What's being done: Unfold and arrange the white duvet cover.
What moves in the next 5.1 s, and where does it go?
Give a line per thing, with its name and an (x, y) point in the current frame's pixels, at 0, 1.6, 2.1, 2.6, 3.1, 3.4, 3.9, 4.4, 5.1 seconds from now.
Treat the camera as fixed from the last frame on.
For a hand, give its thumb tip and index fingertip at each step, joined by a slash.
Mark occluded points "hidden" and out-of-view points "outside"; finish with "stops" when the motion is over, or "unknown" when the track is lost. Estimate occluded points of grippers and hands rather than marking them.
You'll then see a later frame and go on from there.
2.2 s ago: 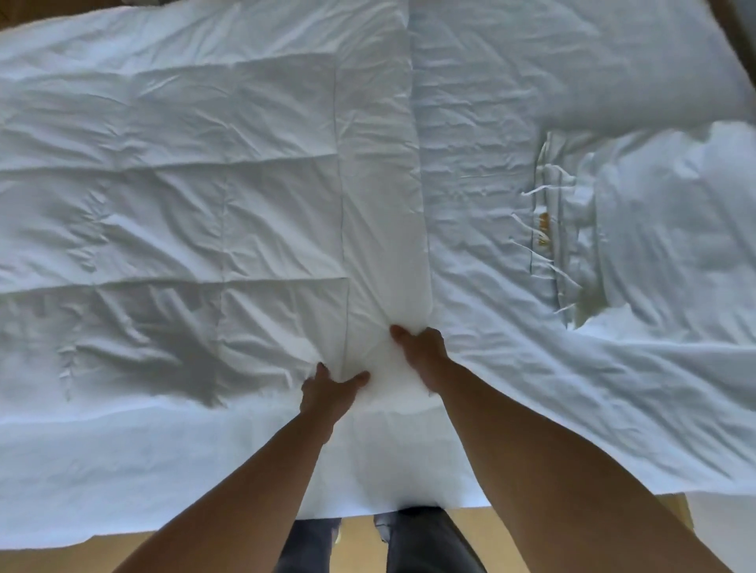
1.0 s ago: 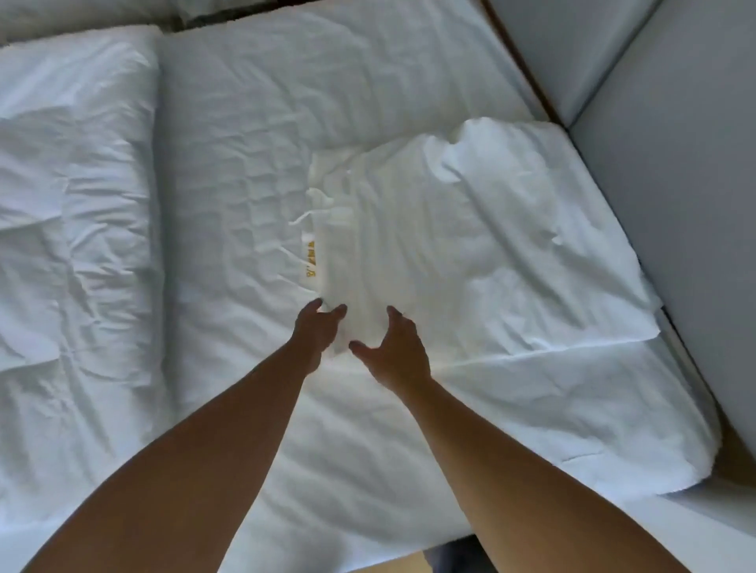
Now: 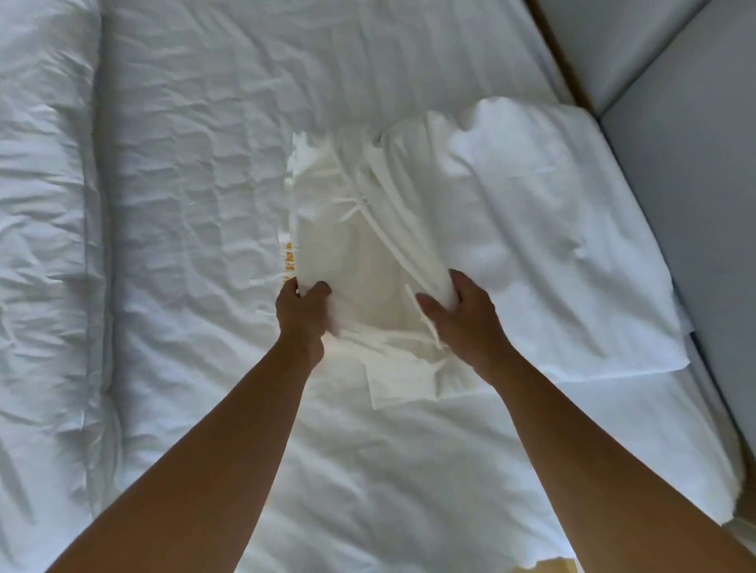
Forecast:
white duvet cover: (484, 254) (460, 264) (457, 233) (467, 222) (458, 235) (454, 185) (415, 179) (421, 194) (490, 164)
left hand: (332, 286)/(326, 279) (347, 277)/(337, 273) (284, 288)/(275, 282) (386, 183)/(292, 112) outside outside (328, 246)/(265, 205) (308, 341)/(310, 346) (268, 387)/(268, 353)
right hand: (416, 298)/(427, 277) (492, 181)/(510, 182) (515, 33)/(521, 39) outside (556, 230)/(549, 199) (660, 65)/(661, 71) (524, 246)/(581, 242) (538, 305)/(535, 310) outside

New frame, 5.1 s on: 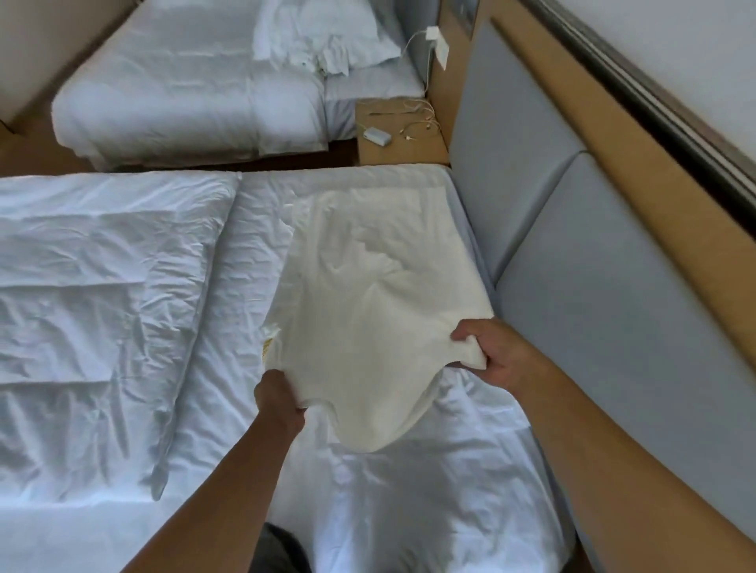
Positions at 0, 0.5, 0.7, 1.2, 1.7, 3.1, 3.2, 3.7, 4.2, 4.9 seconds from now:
white duvet cover: (378, 307) (355, 322) (342, 322) (343, 308) (394, 313) (322, 290) (312, 287) (315, 232) outside (291, 240)
left hand: (282, 374)/(284, 366) (321, 376)/(320, 380) (331, 390)/(341, 392) (358, 349)/(352, 372) (384, 372)/(384, 362) (259, 307)/(268, 295) (257, 290)/(261, 277) (205, 137)/(211, 147) outside (299, 301)/(314, 299)
right hand: (450, 344)/(442, 331) (399, 384)/(391, 369) (297, 422)/(339, 364) (333, 369)/(340, 361) (415, 369)/(405, 356) (320, 308)/(332, 324) (299, 320)/(321, 325) unknown

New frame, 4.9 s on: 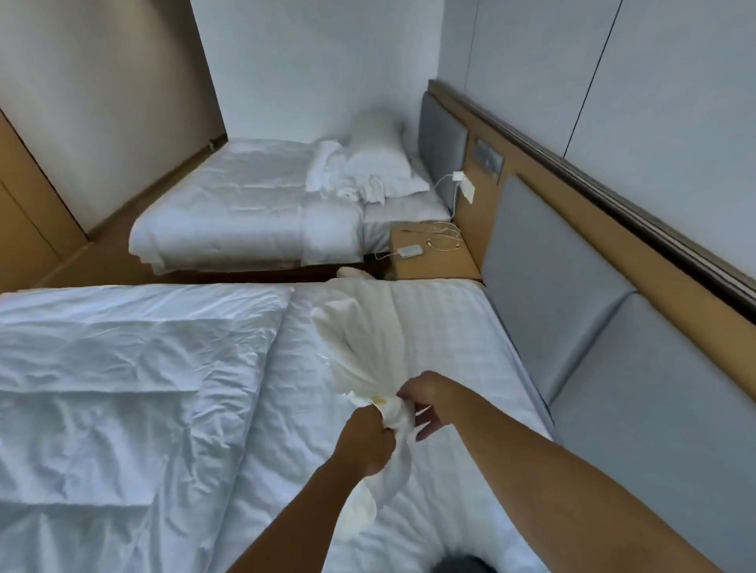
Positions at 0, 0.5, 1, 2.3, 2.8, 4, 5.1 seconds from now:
white duvet cover: (366, 366) (402, 429) (457, 548) outside outside outside outside
left hand: (383, 435)/(396, 433) (330, 443)/(331, 454) outside outside outside outside outside
right hand: (396, 408)/(398, 416) (498, 388)/(504, 402) (616, 564)/outside outside outside outside outside

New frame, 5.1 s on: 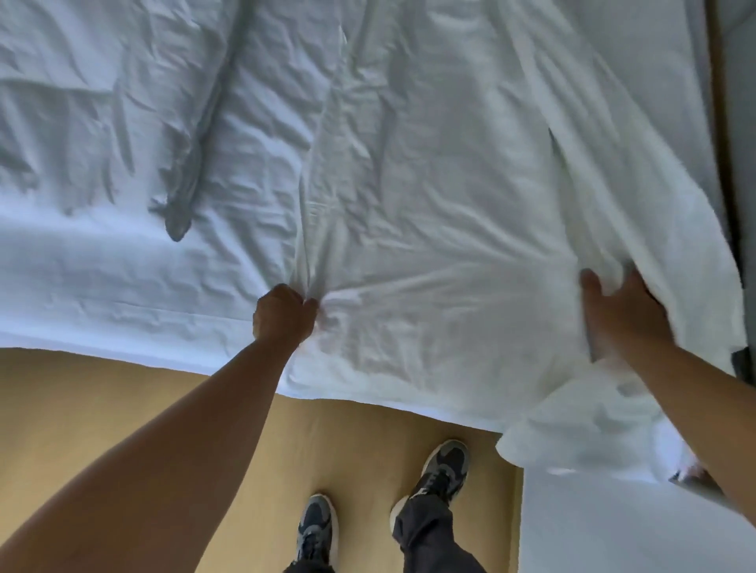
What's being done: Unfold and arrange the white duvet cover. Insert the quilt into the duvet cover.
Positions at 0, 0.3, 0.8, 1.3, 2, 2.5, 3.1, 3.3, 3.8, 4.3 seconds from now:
white quilt: (100, 106) (100, 106) outside outside outside outside outside outside outside outside
white duvet cover: (496, 225) (445, 183) outside stops
left hand: (310, 298)/(298, 301) (311, 320)/(300, 324) (25, 162)/(75, 192) outside outside outside outside outside outside outside
right hand: (589, 273)/(636, 265) (464, 296)/(501, 280) (98, 135)/(171, 174) (139, 198)/(169, 211) outside outside outside outside outside outside

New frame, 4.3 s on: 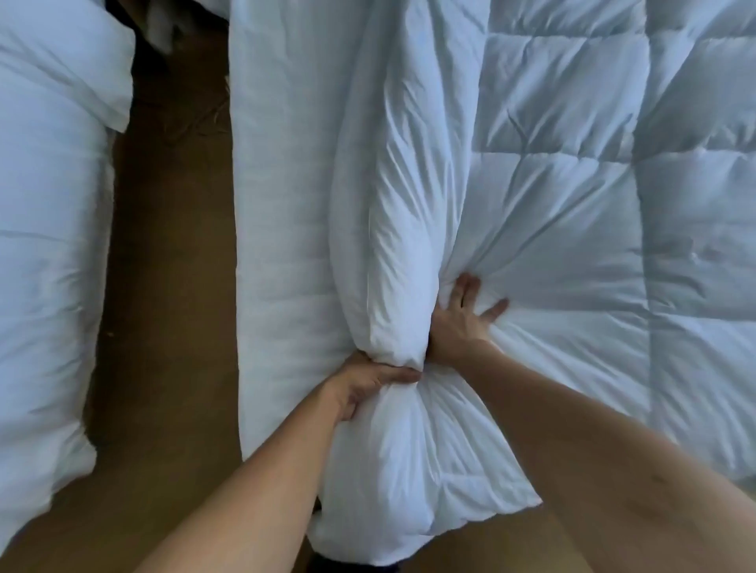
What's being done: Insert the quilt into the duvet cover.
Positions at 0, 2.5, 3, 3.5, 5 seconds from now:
white quilt: (555, 236) (431, 100) (439, 55) (445, 19) outside
left hand: (425, 381)/(405, 359) outside unknown

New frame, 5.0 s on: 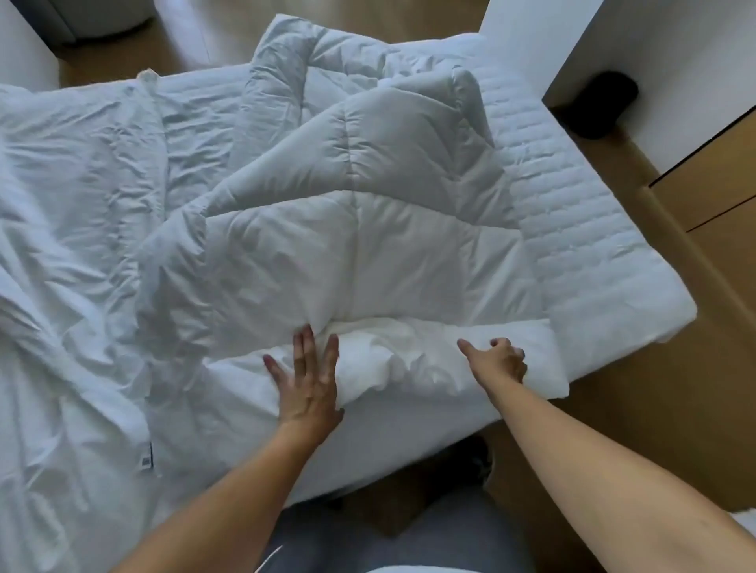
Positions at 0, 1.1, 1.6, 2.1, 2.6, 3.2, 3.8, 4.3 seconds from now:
white quilt: (354, 236) (362, 283) (351, 276) stops
left hand: (345, 425)/(326, 339) (473, 445)/(435, 404) (720, 298)/(661, 284) outside outside outside outside outside
right hand: (461, 341)/(491, 348) (602, 375)/(607, 359) outside outside outside outside outside outside

